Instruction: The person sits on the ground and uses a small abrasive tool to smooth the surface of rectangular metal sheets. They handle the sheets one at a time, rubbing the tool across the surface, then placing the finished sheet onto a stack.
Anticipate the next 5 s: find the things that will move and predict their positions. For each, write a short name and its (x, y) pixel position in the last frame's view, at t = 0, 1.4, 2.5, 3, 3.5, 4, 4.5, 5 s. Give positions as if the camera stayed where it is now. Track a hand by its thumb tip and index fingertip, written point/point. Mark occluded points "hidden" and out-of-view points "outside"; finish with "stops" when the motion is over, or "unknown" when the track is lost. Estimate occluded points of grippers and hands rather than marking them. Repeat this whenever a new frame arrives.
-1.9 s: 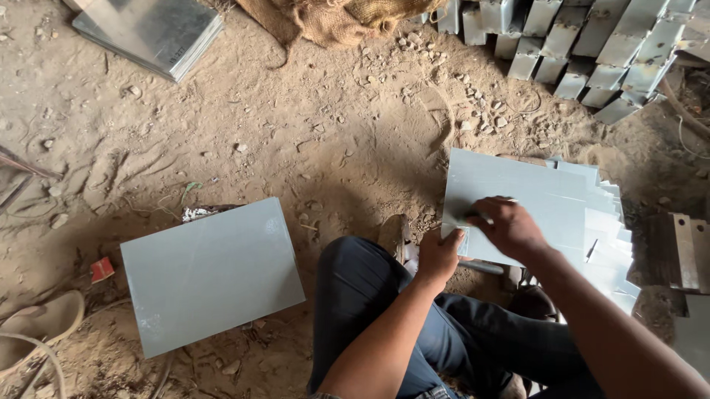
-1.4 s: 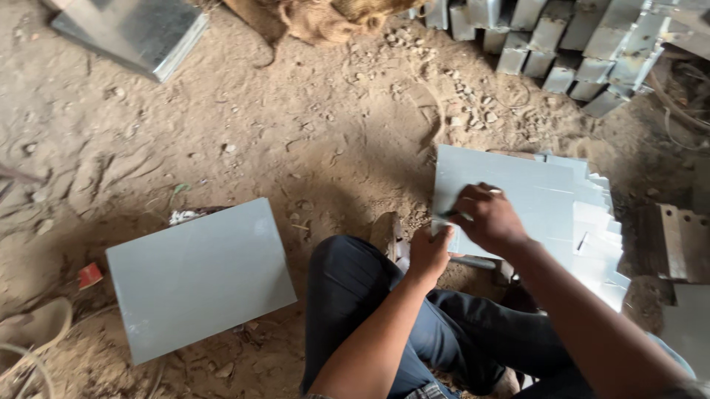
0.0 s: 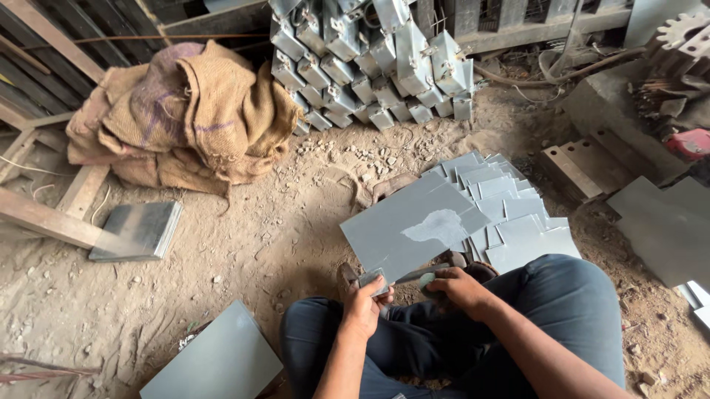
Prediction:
stained rectangular metal sheet: (413, 227) (464, 187) (426, 224) (423, 231) outside outside outside outside
small square metal template: (374, 282) (350, 290) (358, 292) (362, 291) (345, 306) (347, 305) (339, 314) (336, 314)
left hand: (381, 275)/(381, 275) (355, 283)/(360, 278) (358, 283)/(365, 280) (355, 282)/(364, 281) (347, 298)/(354, 292) (350, 295)/(357, 292) (343, 302)/(349, 296) (341, 304)/(348, 300)
right hand: (430, 283)/(428, 278) (474, 247)/(473, 263) (449, 262)/(459, 278) (460, 258)/(460, 270) outside outside outside outside

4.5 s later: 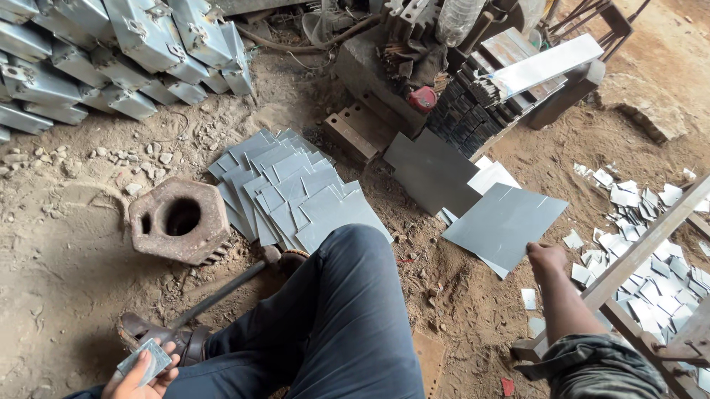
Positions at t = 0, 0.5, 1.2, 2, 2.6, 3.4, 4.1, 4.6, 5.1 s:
stained rectangular metal sheet: (505, 225) (534, 220) (508, 227) (508, 227) hidden hidden hidden hidden hidden
small square metal template: (145, 362) (143, 364) (160, 339) outside outside outside outside outside outside
left hand: (147, 347)/(159, 334) (147, 350)/(161, 339) (159, 334)/(171, 325) outside outside outside outside outside outside
right hand: (528, 244)/(530, 249) (565, 230)/(561, 235) (471, 261)/(461, 261) (221, 325)/(228, 312) (242, 318)/(248, 306) (249, 319)/(254, 309) (249, 325)/(254, 315) (250, 320)/(252, 314) (246, 327)/(249, 318)

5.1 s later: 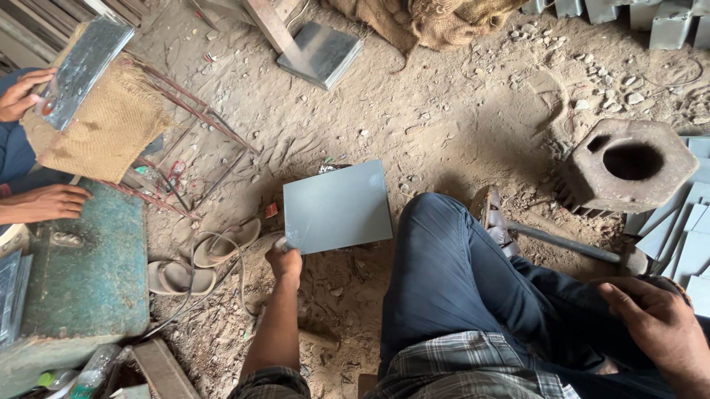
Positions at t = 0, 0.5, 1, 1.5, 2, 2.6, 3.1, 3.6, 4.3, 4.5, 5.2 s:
scratched rectangular metal sheet: (337, 207) (337, 207) (337, 207) (341, 206) (340, 204) (336, 198) (335, 196) (338, 108) (605, 155) (609, 157) (614, 161)
small square metal template: (283, 244) (279, 243) (276, 243) (286, 252) (288, 252) (289, 252) (277, 238) (273, 175) (523, 203) (521, 198) (502, 183)
left hand: (295, 246)/(287, 237) (293, 252)/(282, 242) (288, 252)/(281, 244) (298, 254)/(291, 249) (292, 248)/(295, 251) (281, 234)/(290, 230) (271, 214)/(279, 211) (260, 160)/(258, 157) (510, 183)/(510, 180) (510, 178)/(513, 176) (496, 172)/(489, 155)
right hand: (605, 289)/(605, 284) (599, 289)/(599, 286) (594, 289)/(595, 286) (596, 286)/(596, 282) (596, 281)/(595, 277) (592, 280)/(590, 277) (594, 273)/(595, 270) (589, 265)/(591, 259) (645, 236)/(677, 225) (641, 238)/(668, 226) (636, 246)/(638, 233)

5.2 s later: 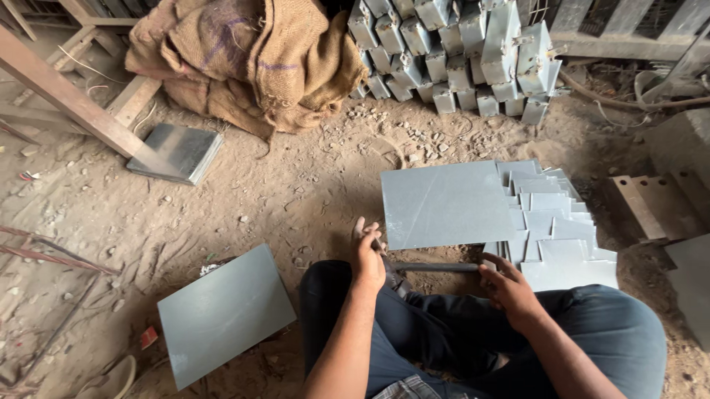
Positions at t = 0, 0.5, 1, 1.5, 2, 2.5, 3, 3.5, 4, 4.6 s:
small square metal template: (378, 244) hidden hidden hidden hidden (391, 235) (397, 238) stops
small round abrasive disc: hidden hidden hidden hidden hidden hidden hidden (462, 284) (500, 247) (488, 255)
left hand: (372, 230)/(363, 216) (378, 224)/(372, 214) (368, 226)/(375, 227) (372, 221)/(378, 222) (376, 222)/(379, 221) (388, 224)/(399, 232) (396, 234)/(380, 227) (338, 243)/(348, 235) (320, 240)/(335, 229) (406, 254)/(382, 229)
right hand: (482, 267)/(480, 255) (474, 280)/(468, 272) (430, 301)/(432, 290) (407, 294)/(417, 293) (420, 287)/(425, 271) (402, 284)/(407, 258) (448, 286)/(448, 288) (479, 259)/(458, 266) (540, 234)/(501, 231) (522, 240)/(489, 239)

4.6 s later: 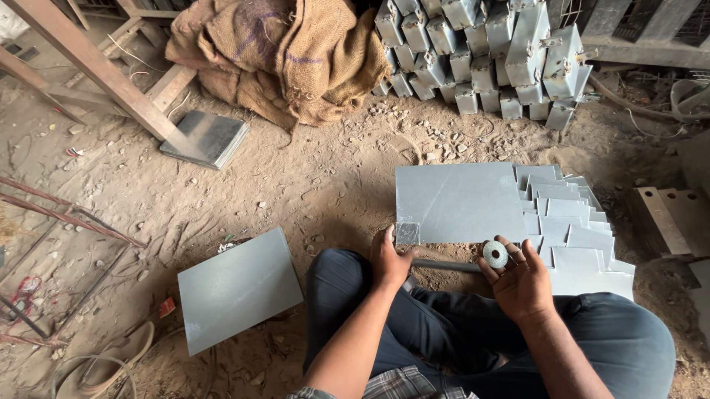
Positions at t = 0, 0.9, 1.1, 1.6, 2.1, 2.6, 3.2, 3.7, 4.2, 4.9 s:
small round abrasive disc: (495, 254) (488, 258) (490, 259) (486, 259) (483, 260) (485, 259) (486, 258) (487, 256) (527, 245) (479, 271)
left hand: (415, 250)/(392, 225) (409, 246)/(397, 241) (408, 246)/(395, 238) (413, 245)/(399, 216) (416, 245)/(403, 219) (417, 247)/(403, 222) (415, 248)/(396, 228) (413, 247)/(396, 229) (402, 245)/(387, 229) (409, 246)/(392, 228)
right hand: (529, 241)/(497, 239) (519, 243)/(490, 243) (522, 244)/(492, 243) (516, 245)/(489, 244) (511, 245)/(485, 246) (515, 244)/(487, 245) (519, 243)/(491, 243) (518, 243)/(489, 242) (553, 243)/(528, 235) (468, 273)/(469, 266)

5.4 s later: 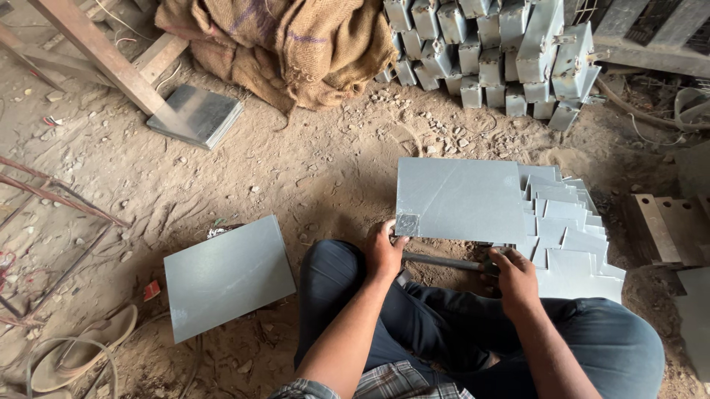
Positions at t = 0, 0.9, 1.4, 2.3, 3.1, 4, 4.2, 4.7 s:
small square metal template: (407, 225) (407, 225) (407, 225) (407, 225) (415, 223) (420, 222) stops
small round abrasive disc: (491, 267) (490, 267) (492, 268) (492, 268) (494, 257) (443, 209) (442, 207) (444, 238)
left hand: (408, 238)/(393, 220) (401, 236)/(394, 232) (397, 236)/(392, 236) (399, 236)/(393, 236) (404, 215)/(407, 218) (424, 216)/(432, 221) stops
right hand: (494, 251)/(489, 253) (493, 250)/(487, 252) (495, 250)/(488, 252) (494, 251)/(487, 252) (491, 262)/(486, 256) (437, 211)/(445, 199) (436, 209)/(442, 197) (440, 238)/(445, 225)

